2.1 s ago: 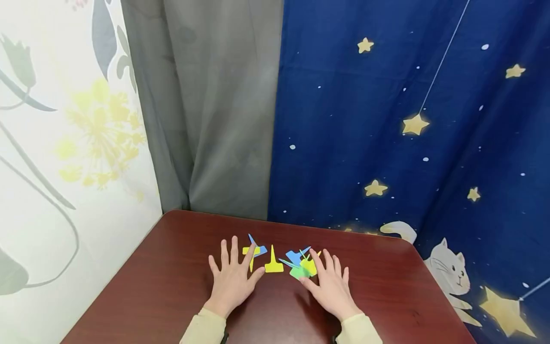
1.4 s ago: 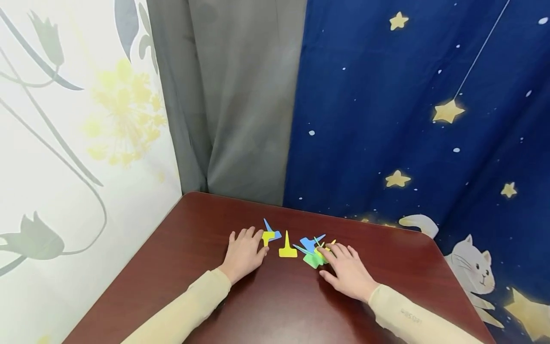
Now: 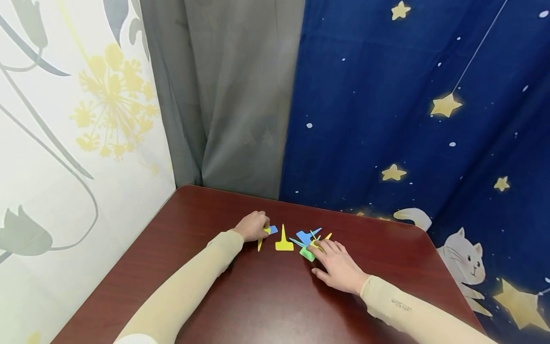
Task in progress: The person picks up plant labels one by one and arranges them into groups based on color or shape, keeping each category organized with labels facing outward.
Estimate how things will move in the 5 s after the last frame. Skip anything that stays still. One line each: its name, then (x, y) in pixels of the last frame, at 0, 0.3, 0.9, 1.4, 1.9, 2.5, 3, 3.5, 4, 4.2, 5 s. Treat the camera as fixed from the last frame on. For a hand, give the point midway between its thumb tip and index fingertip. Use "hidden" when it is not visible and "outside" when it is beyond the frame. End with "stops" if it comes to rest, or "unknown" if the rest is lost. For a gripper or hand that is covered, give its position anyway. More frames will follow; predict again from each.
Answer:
yellow T-shaped plant label: (263, 235) (263, 236) (258, 231) (243, 231) (222, 236) (213, 245) (211, 248) stops
left hand: (263, 233) (261, 234) (258, 229) (245, 230) (224, 234) (215, 243) (212, 248) (207, 241) (198, 252) (200, 256) (200, 263)
right hand: (305, 260) (305, 261) (304, 258) (291, 244) (284, 226) (282, 226) (281, 226) stops

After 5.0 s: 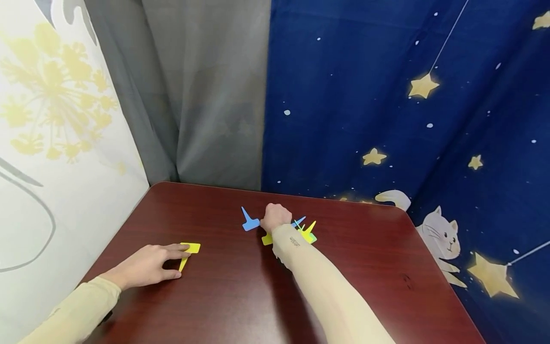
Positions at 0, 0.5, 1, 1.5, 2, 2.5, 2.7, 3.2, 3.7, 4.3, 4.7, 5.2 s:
yellow T-shaped plant label: (267, 239) (267, 234) (267, 228) (254, 230) (229, 238) (218, 242) (211, 245) (207, 247) (205, 253) stops
right hand: (260, 220) (262, 217) (256, 207) (243, 216) (223, 229) (212, 235) (206, 238) (204, 251) (205, 260) stops

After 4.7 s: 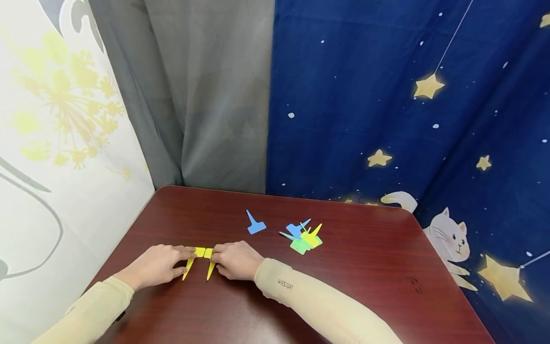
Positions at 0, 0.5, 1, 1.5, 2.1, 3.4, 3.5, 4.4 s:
left hand: (186, 265) (187, 262) (195, 262) (205, 265) (208, 267) stops
right hand: (209, 265) (208, 265) (214, 260) (243, 244) (274, 237) (301, 238) (301, 238) (309, 231)

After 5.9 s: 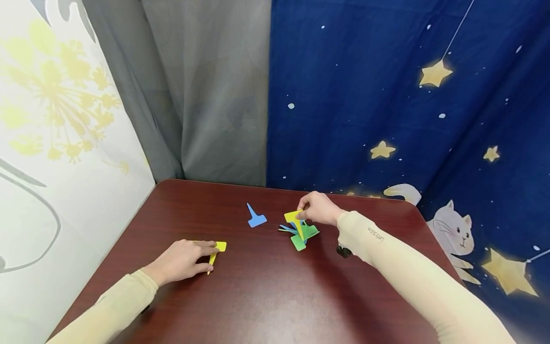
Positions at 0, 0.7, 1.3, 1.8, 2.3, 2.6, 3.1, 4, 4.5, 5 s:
yellow T-shaped plant label: (295, 220) (265, 228) (244, 236) (237, 246) (235, 249) stops
left hand: (209, 261) (209, 261) (209, 260) (210, 259) (210, 260) (210, 259) (210, 259) (212, 253) (223, 258) (228, 259)
right hand: (293, 218) (263, 227) (244, 235) (238, 244) (235, 246) (233, 247) (233, 248) (233, 241) (259, 223) (290, 223)

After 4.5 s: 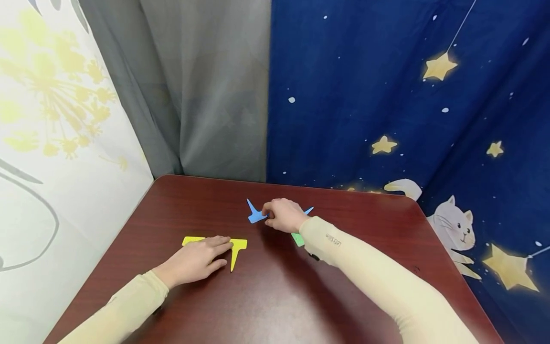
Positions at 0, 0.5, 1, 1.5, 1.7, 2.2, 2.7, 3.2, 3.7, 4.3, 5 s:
green thin-stemmed plant label: (307, 226) (307, 226) (307, 226) (307, 225) (306, 225) (306, 224) (306, 224) (304, 221) (294, 214) (275, 227) (262, 237)
right hand: (259, 220) (290, 220) (298, 226) (300, 228) (301, 228) (301, 228) (301, 227) (300, 224) (294, 218) (270, 225) (257, 235)

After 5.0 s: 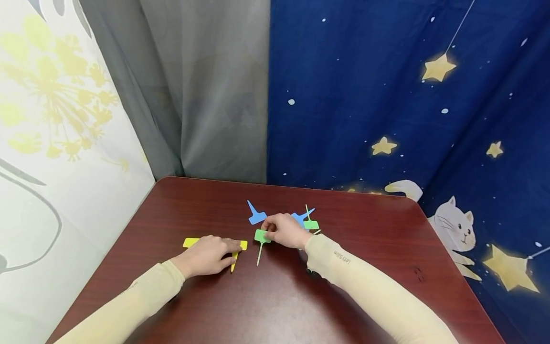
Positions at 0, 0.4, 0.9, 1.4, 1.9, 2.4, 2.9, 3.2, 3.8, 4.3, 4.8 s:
green thin-stemmed plant label: (262, 238) (257, 244) stops
green thin-stemmed plant label: (315, 233) (315, 233) (315, 233) (315, 233) (315, 233) (315, 233) (303, 233) (306, 233) (307, 237) (304, 232) (288, 233)
left hand: (234, 255) (234, 255) (234, 256) (235, 255) (242, 258) (247, 261) (249, 261) (250, 262) (251, 259) stops
right hand: (258, 236) (253, 240) (250, 245) (250, 243) (265, 230) (286, 238) (291, 244) (292, 244) (295, 241) (293, 234) (284, 234)

